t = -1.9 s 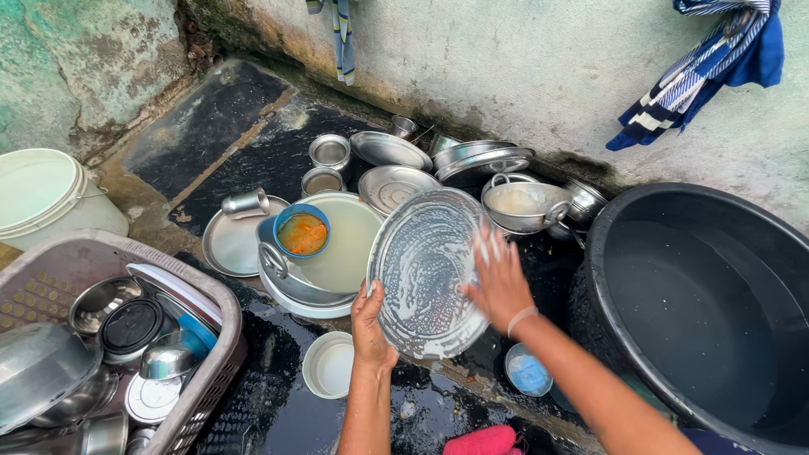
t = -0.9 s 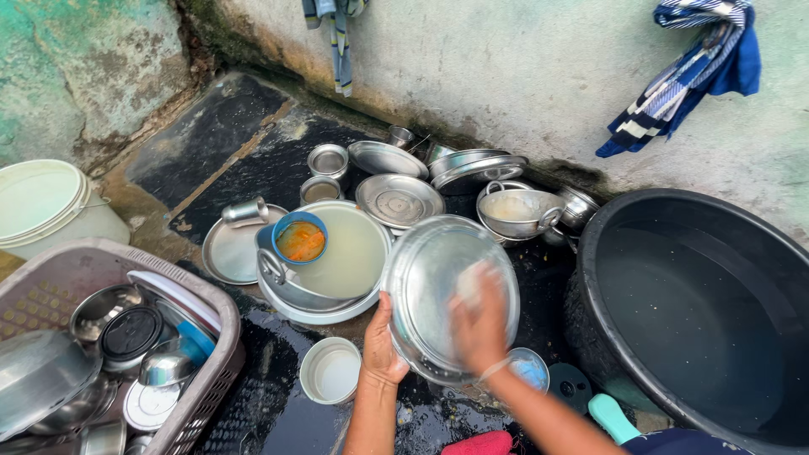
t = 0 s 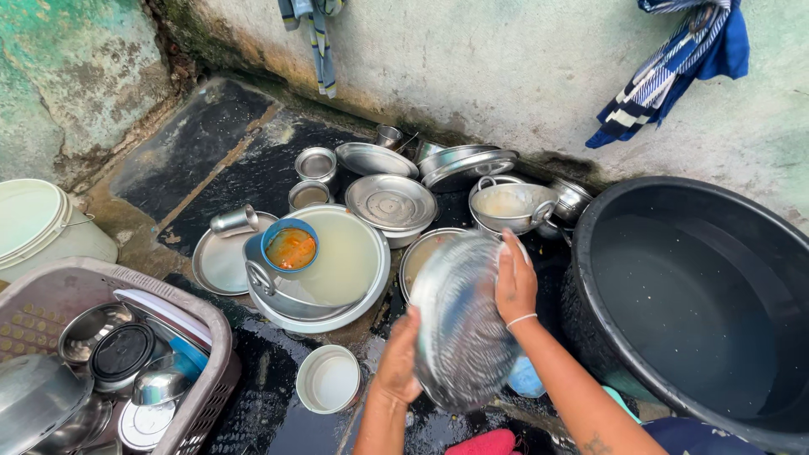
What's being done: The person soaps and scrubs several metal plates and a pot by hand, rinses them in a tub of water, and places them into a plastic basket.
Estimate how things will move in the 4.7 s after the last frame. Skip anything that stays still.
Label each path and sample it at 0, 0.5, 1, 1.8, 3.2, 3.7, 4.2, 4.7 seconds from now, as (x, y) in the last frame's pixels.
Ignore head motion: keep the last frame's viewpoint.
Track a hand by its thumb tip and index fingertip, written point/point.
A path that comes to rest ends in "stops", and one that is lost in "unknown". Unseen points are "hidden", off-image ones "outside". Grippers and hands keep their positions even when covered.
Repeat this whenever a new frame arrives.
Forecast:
round steel plate: (468, 321) (480, 321) (468, 331) (469, 341) (488, 281) (394, 276) (389, 300) (439, 303)
white soapy scrubber: (506, 250) (454, 285) hidden hidden (487, 345) (536, 346) hidden hidden
left hand: (411, 308)/(443, 302) (443, 314)/(458, 305) (466, 352)/(473, 332) (455, 364)/(460, 340) (509, 348)/(520, 321) (395, 310)/(387, 298) (361, 312)/(375, 307) (391, 296)/(396, 290)
right hand: (497, 251)/(491, 233) (436, 307)/(432, 296) (449, 295)/(448, 289) (455, 286)/(453, 286) (461, 313)/(450, 323) (486, 356)/(501, 361) (465, 268)/(463, 277) (411, 232)/(405, 235)

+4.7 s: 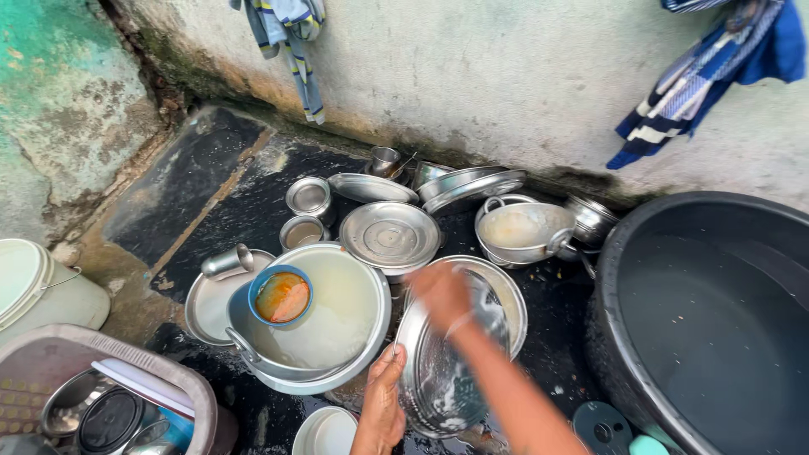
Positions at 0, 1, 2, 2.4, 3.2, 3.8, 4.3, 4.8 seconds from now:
round steel plate: (453, 354) (474, 324) (501, 323) (516, 329) (503, 294) (490, 322) (518, 337) (497, 360)
left hand: (397, 351)/(404, 340) (397, 325)/(407, 325) (495, 275)/(496, 275) (515, 284)/(513, 279) (466, 269)/(465, 262) (429, 324)/(446, 318) (445, 338)/(460, 327) (426, 351)/(442, 340)
right hand: (413, 279)/(408, 281) (556, 283)/(548, 291) (707, 309)/(689, 305) (637, 263)/(613, 268) (555, 320)/(556, 314) (717, 324)/(709, 322) (440, 320)/(436, 309) (453, 317)/(464, 289)

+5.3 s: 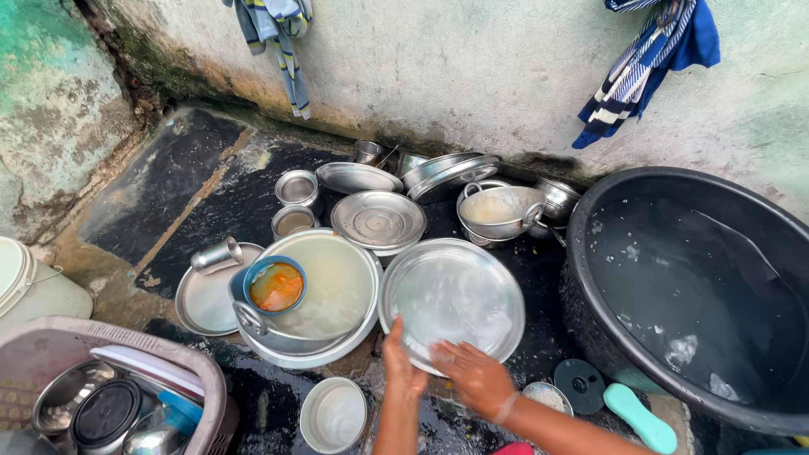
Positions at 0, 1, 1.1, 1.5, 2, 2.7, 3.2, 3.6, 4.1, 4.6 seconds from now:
round steel plate: (453, 307) (420, 286) (429, 277) (442, 277) (474, 314) (477, 324) (442, 310) (432, 286) (458, 287) (485, 302)
left hand: (401, 314)/(420, 310) (363, 303)/(385, 295) (386, 308)/(405, 301) (384, 306)/(401, 294) (405, 314)/(430, 303) (403, 317)/(429, 308) (378, 311)/(405, 300) (398, 295)/(399, 283) (402, 292)/(418, 283) (422, 301)/(445, 296)
right hand: (457, 377)/(433, 353) (467, 338)/(461, 333) (453, 342)/(439, 328) (429, 356)/(418, 334) (427, 292)/(440, 253) (417, 301)/(422, 265) (479, 310)/(478, 269) (414, 335)/(401, 315) (667, 294)/(661, 299) (566, 243)/(552, 239)

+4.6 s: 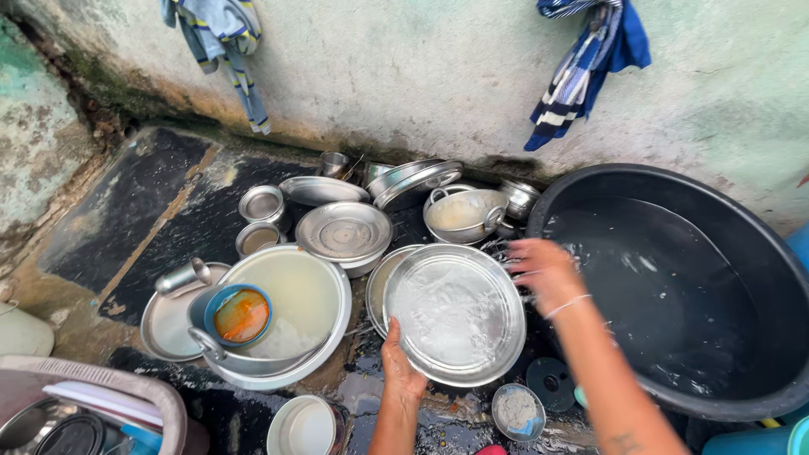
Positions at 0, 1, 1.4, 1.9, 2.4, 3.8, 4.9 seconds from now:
round steel plate: (455, 315) (462, 327) (466, 326) (463, 321) (401, 312) (380, 313) (400, 331)
left hand: (392, 318)/(417, 311) (398, 326)/(426, 317) (401, 327)/(429, 320) (396, 324)/(424, 316) (348, 322)/(373, 310) (324, 329)/(350, 314) (359, 318)/(341, 324)
right hand: (531, 251)/(518, 248) (422, 305)/(408, 292) (426, 303)/(414, 291) (420, 315)/(406, 305) (433, 403)/(416, 367) (417, 376)/(410, 372) (460, 310)/(459, 300)

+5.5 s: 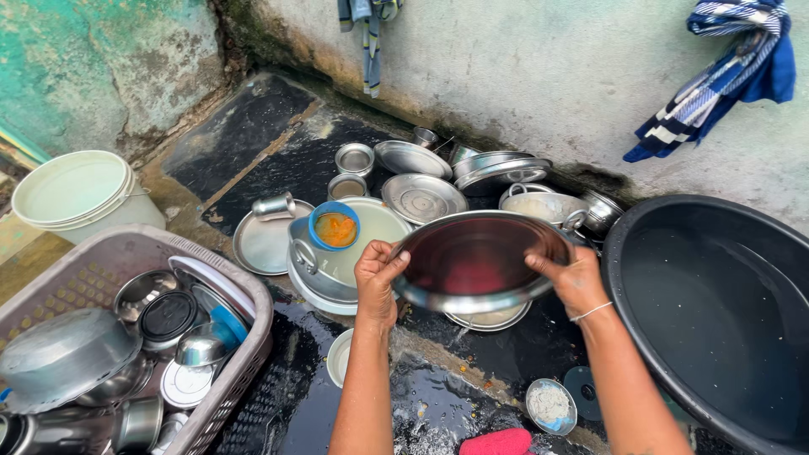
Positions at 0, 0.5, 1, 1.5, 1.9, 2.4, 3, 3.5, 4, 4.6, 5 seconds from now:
round steel plate: (478, 262) (513, 220) (381, 252) (122, 270) (161, 261) (204, 291) (194, 300) stops
round steel plate: (487, 316) (487, 316) (487, 316) (487, 316) (487, 316) (487, 316) (487, 316) (492, 274) (481, 282) (479, 282) (482, 289)
white soapy scrubber: (549, 404) (549, 404) (549, 404) (549, 404) (549, 404) (549, 404) (549, 404) (549, 357) (538, 362) stops
left hand: (408, 256)/(392, 255) (399, 259)/(404, 252) (373, 249)/(356, 224) (171, 265)/(138, 251) (213, 272)/(167, 252) (249, 307)/(216, 306) (357, 296)/(334, 266) (478, 333)/(474, 327) (484, 332)/(488, 328) (483, 341)/(485, 340) (481, 356)/(483, 351)
right hand: (529, 259)/(530, 250) (571, 236)/(552, 224) (452, 267)/(424, 248) (430, 267)/(436, 224) (440, 265)/(446, 225) (448, 272)/(448, 233) (571, 365)/(563, 350) (549, 380)/(543, 362) (546, 364)/(538, 357) stops

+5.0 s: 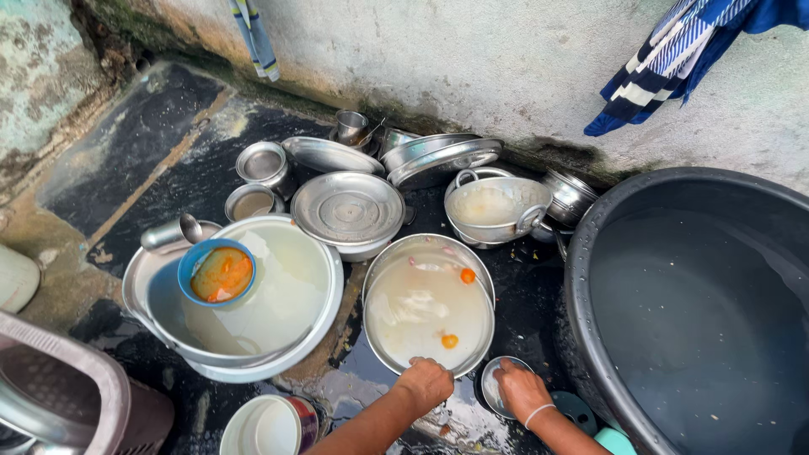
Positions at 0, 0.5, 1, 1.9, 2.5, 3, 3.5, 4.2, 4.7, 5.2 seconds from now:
round steel plate: (429, 307) (434, 354) (437, 358) (436, 328) (446, 365) (438, 366) (421, 410) (450, 402) (451, 386) (442, 403)
white soapy scrubber: (501, 385) (513, 404) (539, 439) (386, 370) (380, 364) (373, 374) (403, 386) (397, 384) (394, 383) hidden
left hand: (432, 389)/(436, 380) (440, 413)/(442, 407) (414, 375)/(412, 372) (334, 322)/(393, 316) (344, 350)/(391, 344) (371, 381)/(372, 341) (389, 450)/(427, 410) outside/(440, 406) outside/(440, 404) (419, 408)/(427, 411)
right hand: (506, 385)/(500, 379) (513, 389)/(506, 380) (557, 434)/(545, 417) (381, 401)/(382, 340) (383, 392)/(371, 348) (366, 421)/(362, 354) (407, 371)/(407, 362) (414, 365)/(418, 354) (404, 377)/(410, 367) (428, 343)/(432, 332)

